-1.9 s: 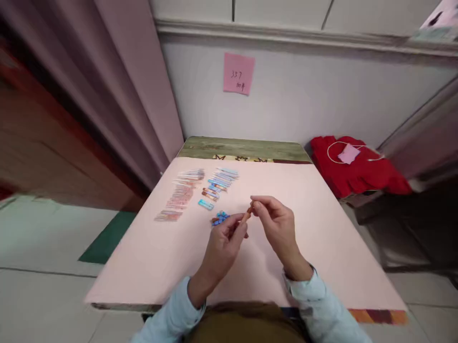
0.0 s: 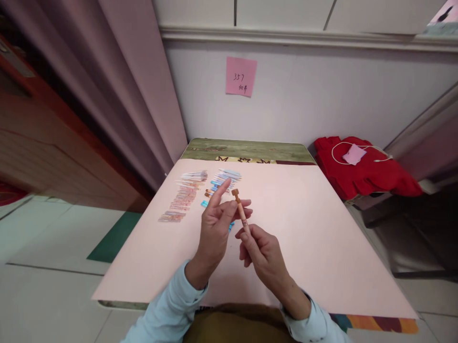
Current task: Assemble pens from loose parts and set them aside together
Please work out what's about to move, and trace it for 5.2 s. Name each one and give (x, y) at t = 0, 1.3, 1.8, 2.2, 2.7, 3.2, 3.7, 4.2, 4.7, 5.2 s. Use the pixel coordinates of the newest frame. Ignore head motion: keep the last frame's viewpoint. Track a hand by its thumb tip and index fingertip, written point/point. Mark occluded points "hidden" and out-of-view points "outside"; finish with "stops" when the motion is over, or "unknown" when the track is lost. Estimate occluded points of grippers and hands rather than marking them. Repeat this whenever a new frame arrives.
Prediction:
left hand: (236, 201)/(230, 185) (250, 214)/(256, 215) (253, 217)/(252, 219) (247, 212)/(249, 210) (246, 211)/(241, 208) (240, 208)/(245, 211) (246, 212)/(244, 212) (246, 213)/(252, 209) (233, 203)/(237, 199) (239, 201)/(244, 204)
right hand: (242, 233)/(237, 243) (252, 229)/(247, 248) (251, 229)/(247, 248) (250, 232)/(247, 249) (247, 236)/(243, 253) (246, 235)/(245, 254) (248, 234)/(246, 251) (250, 231)/(249, 249) (250, 232)/(248, 251) (247, 235)/(246, 255)

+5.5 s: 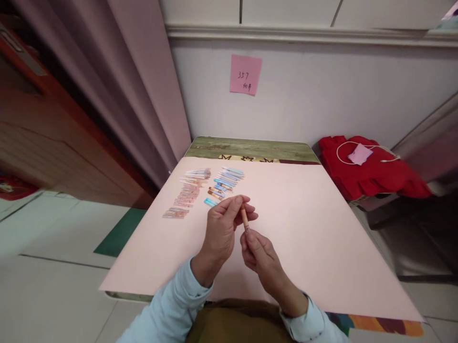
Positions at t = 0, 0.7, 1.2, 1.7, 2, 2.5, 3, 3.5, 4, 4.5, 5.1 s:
peach pen with brown bear topper: (246, 224) (244, 222) (299, 185) (304, 176) (311, 179) (308, 178) (308, 180) (309, 183) stops
left hand: (242, 198)/(248, 202) (240, 200)/(242, 198) (214, 212)/(211, 208) (212, 217)/(209, 214) (214, 217)/(210, 215) (215, 217)/(211, 215) (215, 217)/(212, 216) (214, 219)/(215, 218) (211, 219)/(213, 217) (195, 176)/(197, 175) (201, 185)/(204, 183)
right hand: (249, 231)/(246, 250) (245, 233)/(245, 233) (299, 193)/(299, 192) (304, 179)/(305, 183) (310, 182)/(312, 186) (311, 182)/(311, 184) (312, 185)/(312, 186) (313, 186)/(315, 189) (274, 199)/(274, 202) (256, 212)/(255, 214) (237, 181)/(237, 182)

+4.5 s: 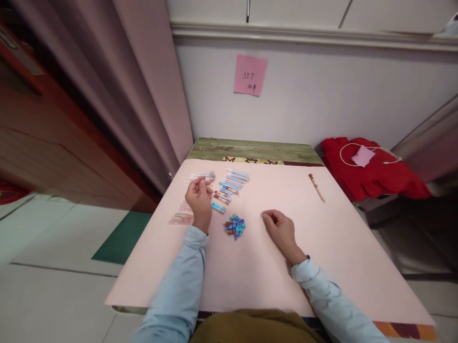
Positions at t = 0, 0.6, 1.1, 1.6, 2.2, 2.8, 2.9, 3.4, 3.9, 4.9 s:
short peach pen barrel with brown end: (221, 199) (221, 199) (221, 199) (223, 200) (222, 198) (241, 202) (243, 204) (248, 199) (244, 201) (214, 193)
left hand: (205, 180)/(206, 179) (209, 189)/(212, 187) (207, 188)/(211, 186) (207, 191)/(209, 187) (212, 192)/(213, 190) (236, 205)/(234, 199) (238, 208)/(236, 204) (237, 212)/(236, 210) (241, 202)/(240, 201) (209, 187)/(213, 190)
right hand: (266, 216)/(264, 217) (244, 184)/(244, 185) (242, 185)/(242, 185) (232, 204)/(233, 207) (230, 202)/(232, 205) (247, 203)/(247, 201) (248, 204)/(248, 203) (253, 201)/(253, 199) (248, 204)/(250, 198) (240, 203)/(237, 205)

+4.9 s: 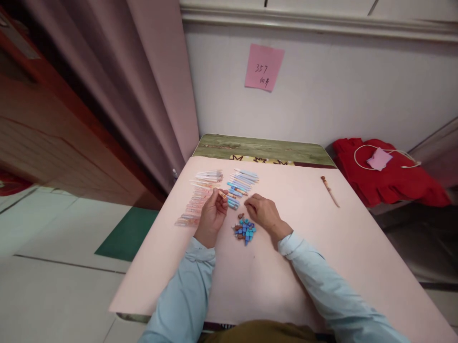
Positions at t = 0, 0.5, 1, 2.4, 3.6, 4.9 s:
short peach pen barrel with brown end: (223, 194) (239, 200) (247, 203) (231, 208) (226, 208) (240, 216)
left hand: (217, 188)/(222, 191) (239, 195)/(241, 198) (244, 197)/(244, 201) (232, 205)/(231, 208) (226, 204)/(226, 207) (242, 214)/(241, 215)
right hand: (249, 205)/(245, 206) (252, 213)/(252, 213) (252, 213)/(253, 206) (249, 220)/(247, 217) (253, 214)/(251, 216) (251, 219)/(252, 219)

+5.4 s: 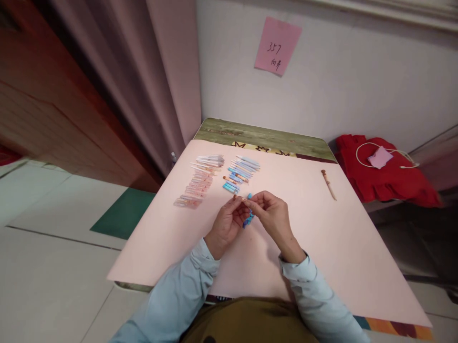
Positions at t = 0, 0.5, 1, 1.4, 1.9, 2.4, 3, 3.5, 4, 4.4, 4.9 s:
short peach pen barrel with brown end: (241, 198) (223, 189) (223, 189) (221, 188) (226, 191) (240, 196) (240, 195) (213, 183) (220, 186) (239, 196) (243, 198)
left hand: (241, 198)/(241, 200) (220, 187)/(221, 189) (220, 187)/(221, 188) (217, 187)/(219, 188) (222, 190)/(225, 190) (237, 193)/(237, 194) (241, 196)/(239, 198) (210, 183)/(212, 183) (217, 186)/(219, 186) (237, 193)/(238, 195) (244, 198)/(244, 199)
right hand: (246, 202)/(251, 204) (256, 203)/(254, 207) (244, 210)/(240, 209) (240, 208)/(236, 209) (243, 204)/(239, 205) (248, 202)/(249, 199) (247, 201)/(252, 199) (240, 208)/(239, 209) (230, 221)/(231, 227) (250, 206)/(250, 211) (249, 204)/(251, 214)

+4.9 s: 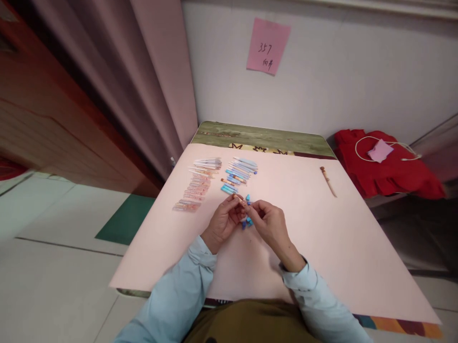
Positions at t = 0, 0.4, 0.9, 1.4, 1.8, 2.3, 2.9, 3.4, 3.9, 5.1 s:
short peach pen barrel with brown end: (240, 200) (240, 199) (222, 191) (227, 192) (231, 194) (220, 189) (221, 190) (225, 192) stops
left hand: (241, 200)/(241, 201) (240, 199)/(241, 201) (218, 191)/(220, 190) (223, 193)/(225, 191) (226, 193)/(227, 192) (216, 190)/(218, 189) (217, 190)/(219, 189) (221, 191)/(221, 190) stops
right hand: (246, 206)/(249, 216) (245, 205)/(249, 214) (266, 193)/(267, 201) (258, 207)/(255, 205) (258, 209)/(255, 206) (261, 196)/(258, 198) (260, 194)/(259, 195) (247, 186)/(247, 183) (247, 184)/(246, 183) (246, 173)/(248, 173)

